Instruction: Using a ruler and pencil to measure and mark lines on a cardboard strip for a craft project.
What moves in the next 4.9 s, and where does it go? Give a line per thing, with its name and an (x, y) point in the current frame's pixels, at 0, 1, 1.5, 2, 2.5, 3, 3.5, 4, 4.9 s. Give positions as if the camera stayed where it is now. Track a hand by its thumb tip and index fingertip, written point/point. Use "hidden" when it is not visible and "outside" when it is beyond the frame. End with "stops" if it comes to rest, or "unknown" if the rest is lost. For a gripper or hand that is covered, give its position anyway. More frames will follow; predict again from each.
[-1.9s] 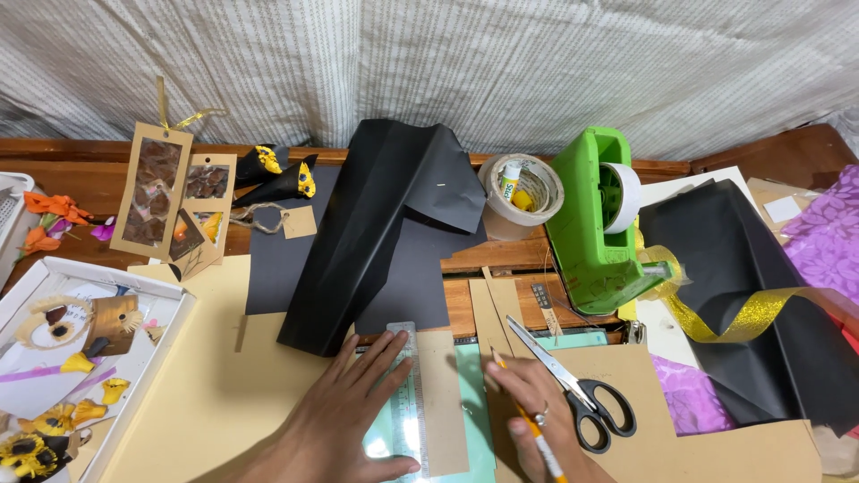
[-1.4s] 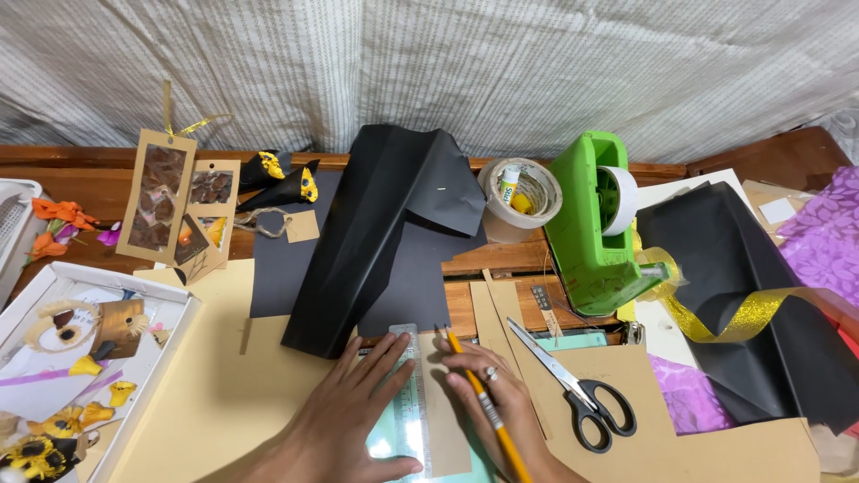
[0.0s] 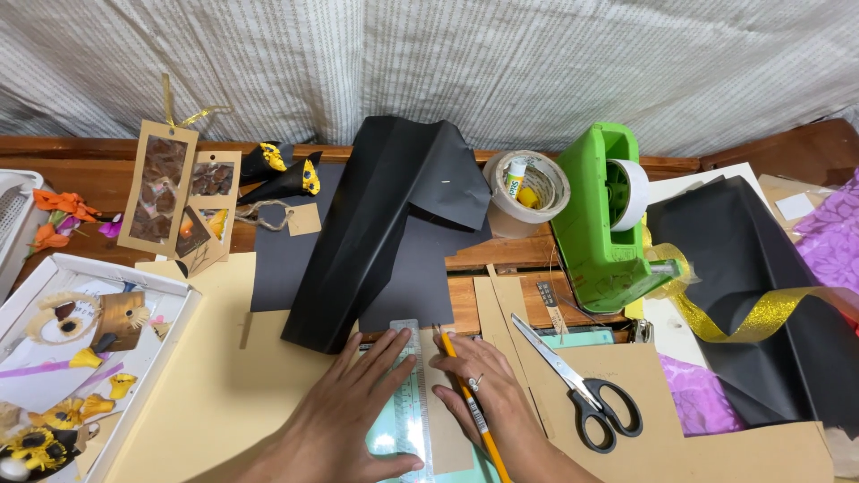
yellow pencil: (475, 408) (644, 374) (618, 376) (607, 374) (484, 410) stops
right hand: (434, 391)/(434, 367) (630, 331)/(622, 312) (599, 334)/(593, 315) (589, 335)/(581, 314) (450, 418)/(444, 391) (449, 421)/(447, 391) stops

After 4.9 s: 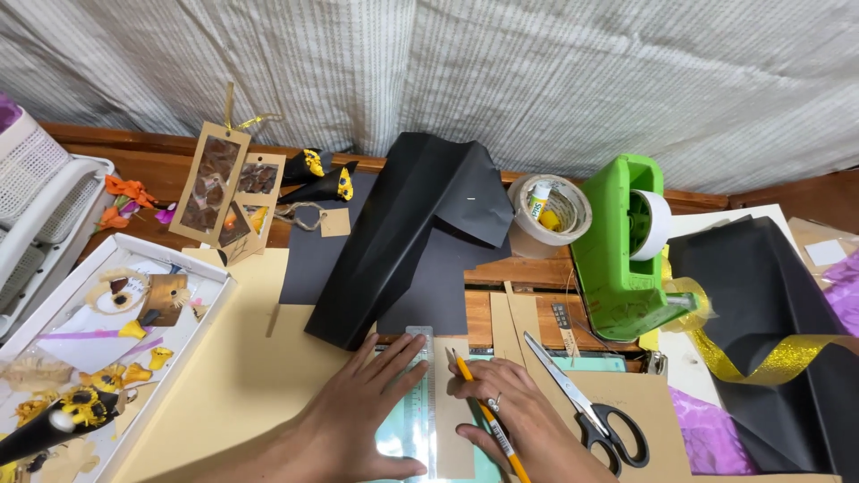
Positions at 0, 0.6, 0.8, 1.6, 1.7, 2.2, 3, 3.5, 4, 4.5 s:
yellow pencil: (491, 420) (560, 420) (532, 424) (521, 428) (520, 429) (510, 462) (451, 470) (519, 396) (469, 374) (547, 392)
clear plastic ruler: (420, 402) (420, 404) (419, 404) (420, 405) (420, 405) (421, 404) (422, 402) (401, 402) stops
wide brown cardboard strip: (451, 407) (451, 407) (451, 407) (451, 407) (451, 407) (451, 407) (451, 407) (451, 407) (447, 401) (483, 395)
left hand: (422, 470)/(432, 365) (427, 470)/(433, 364) (427, 470)/(433, 365) (423, 468)/(433, 367) (423, 468)/(434, 366) (425, 466)/(431, 363) (425, 468)/(428, 369) (417, 468)/(408, 366) outside/(416, 363) (416, 462)/(416, 358)
right hand: (454, 431)/(452, 400) (510, 376)/(510, 380) (476, 378)/(478, 391) (463, 378)/(468, 396) (465, 381)/(467, 399) (464, 435)/(477, 448) (459, 468)/outside (478, 393)/(473, 377) (435, 410)/(463, 367) (527, 361)/(549, 369)

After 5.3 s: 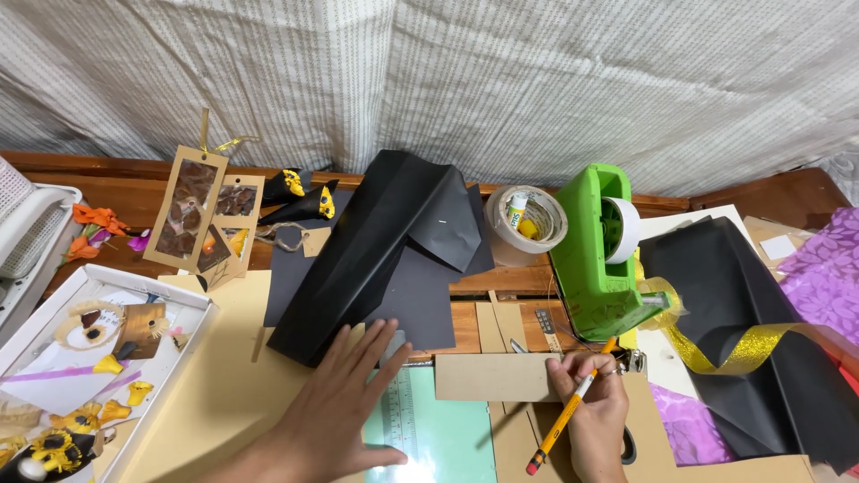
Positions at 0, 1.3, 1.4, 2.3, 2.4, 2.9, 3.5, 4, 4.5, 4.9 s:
yellow pencil: (570, 407) (476, 425) (479, 424) (476, 417) (476, 412) (471, 403) (473, 403) (469, 406) (464, 413) (483, 419)
clear plastic ruler: (399, 407) (401, 402) (394, 404) (391, 399) stops
wide brown cardboard strip: (498, 377) (462, 401) (458, 402) stops
left hand: (407, 463)/(413, 345) outside/(402, 424) outside/(398, 424) (397, 474)/(404, 424) (398, 470)/(403, 423) (404, 445)/(402, 408) (404, 459)/(401, 418) (402, 442)/(393, 397) (401, 436)/(392, 397) (393, 448)/(406, 425)
right hand: (552, 366)/(578, 376) (460, 465)/(460, 446) (461, 461)/(467, 449) (448, 474)/(465, 445) (453, 460)/(463, 449) (445, 454)/(459, 438) (451, 456)/(461, 438) (459, 418)/(445, 416) (433, 394)/(452, 405) (437, 385)/(457, 409)

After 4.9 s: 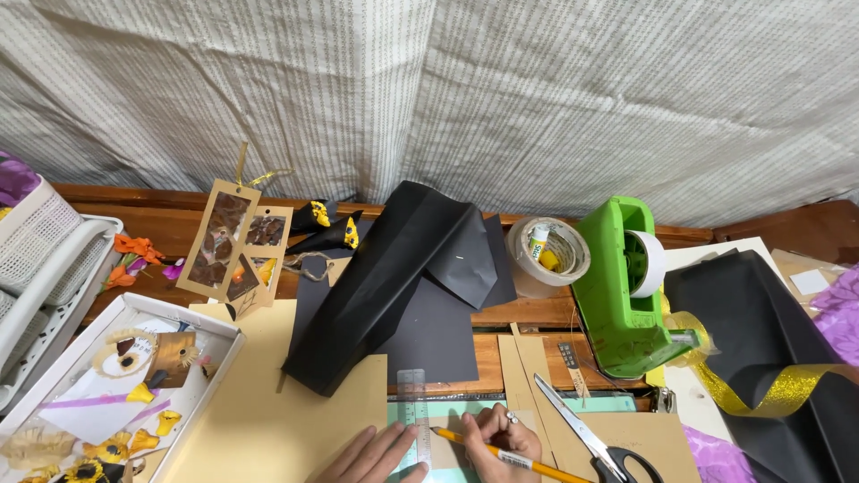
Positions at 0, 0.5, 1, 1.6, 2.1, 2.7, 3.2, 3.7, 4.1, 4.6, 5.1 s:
yellow pencil: (507, 456) (502, 466) (494, 480) (489, 482) (498, 431) (510, 446) (503, 451) (542, 441) (536, 444) (493, 452) (496, 455)
clear plastic ruler: (413, 427) (413, 432) (411, 433) (412, 431) (396, 426) (398, 425) (411, 429) (394, 431) (406, 438) (434, 431) (438, 434)
wide brown cardboard strip: (479, 439) (479, 439) (479, 439) (479, 439) (466, 434) (456, 446) (459, 440) stops
left hand: outside/(428, 460) outside/(422, 465) outside/(426, 465) outside/(425, 462) outside/(405, 446) outside/(415, 452) outside/(426, 456) outside/(420, 465) outside/(432, 471) (415, 480)/(430, 446) outside/(441, 387)
right hand: (460, 419)/(480, 444) (454, 425)/(478, 456) (458, 446)/(481, 471) (455, 450)/(479, 479) (457, 455)/(482, 426) (469, 439)/(493, 444) (467, 482)/(482, 457) (508, 417)/(507, 427) (504, 423)/(507, 428) (469, 451)/(469, 446) (467, 457)/(475, 449)

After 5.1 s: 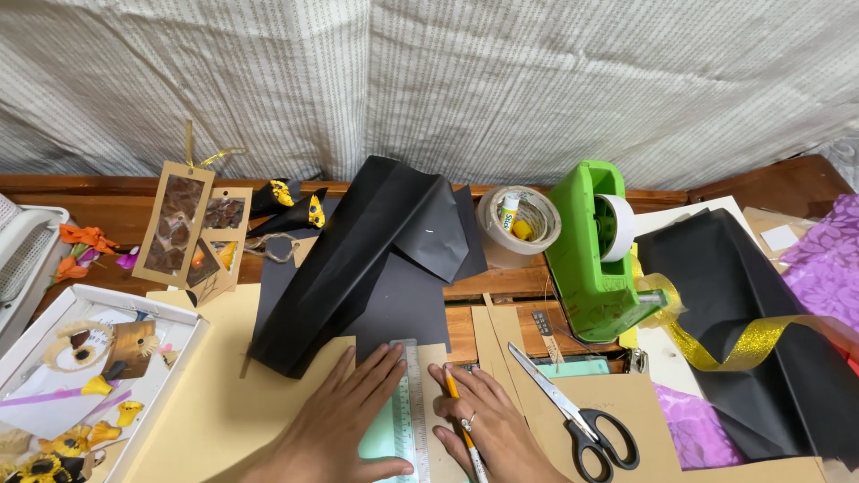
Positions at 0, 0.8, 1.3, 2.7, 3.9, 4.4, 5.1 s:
yellow pencil: (464, 425) (464, 427) (464, 427) (482, 429) (474, 429) stops
clear plastic ruler: (409, 409) (404, 412) (404, 411) (398, 424) stops
left hand: (414, 470)/(407, 363) (417, 471)/(412, 361) (415, 473)/(409, 362) outside/(403, 378) stops
right hand: (436, 429)/(444, 421) (436, 428)/(439, 423) (435, 427)/(441, 422) (455, 424)/(448, 418) (439, 449)/(446, 427) stops

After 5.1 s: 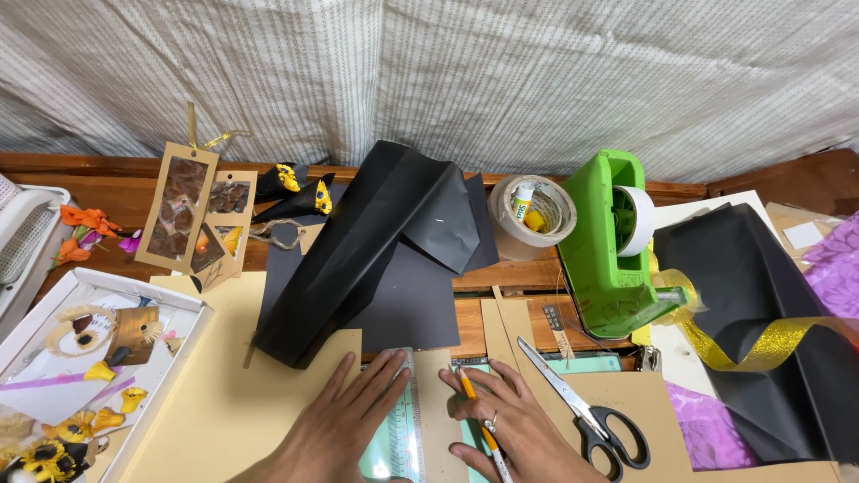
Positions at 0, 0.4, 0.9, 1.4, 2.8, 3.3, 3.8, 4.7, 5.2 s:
yellow pencil: (485, 428) (485, 426) (541, 433) (525, 420) (462, 441) (463, 440) (462, 441) (467, 447) (467, 446)
right hand: (448, 446)/(458, 426) (448, 446)/(458, 424) (529, 412)/(486, 365) (500, 397)/(497, 384) (440, 443)/(429, 424) stops

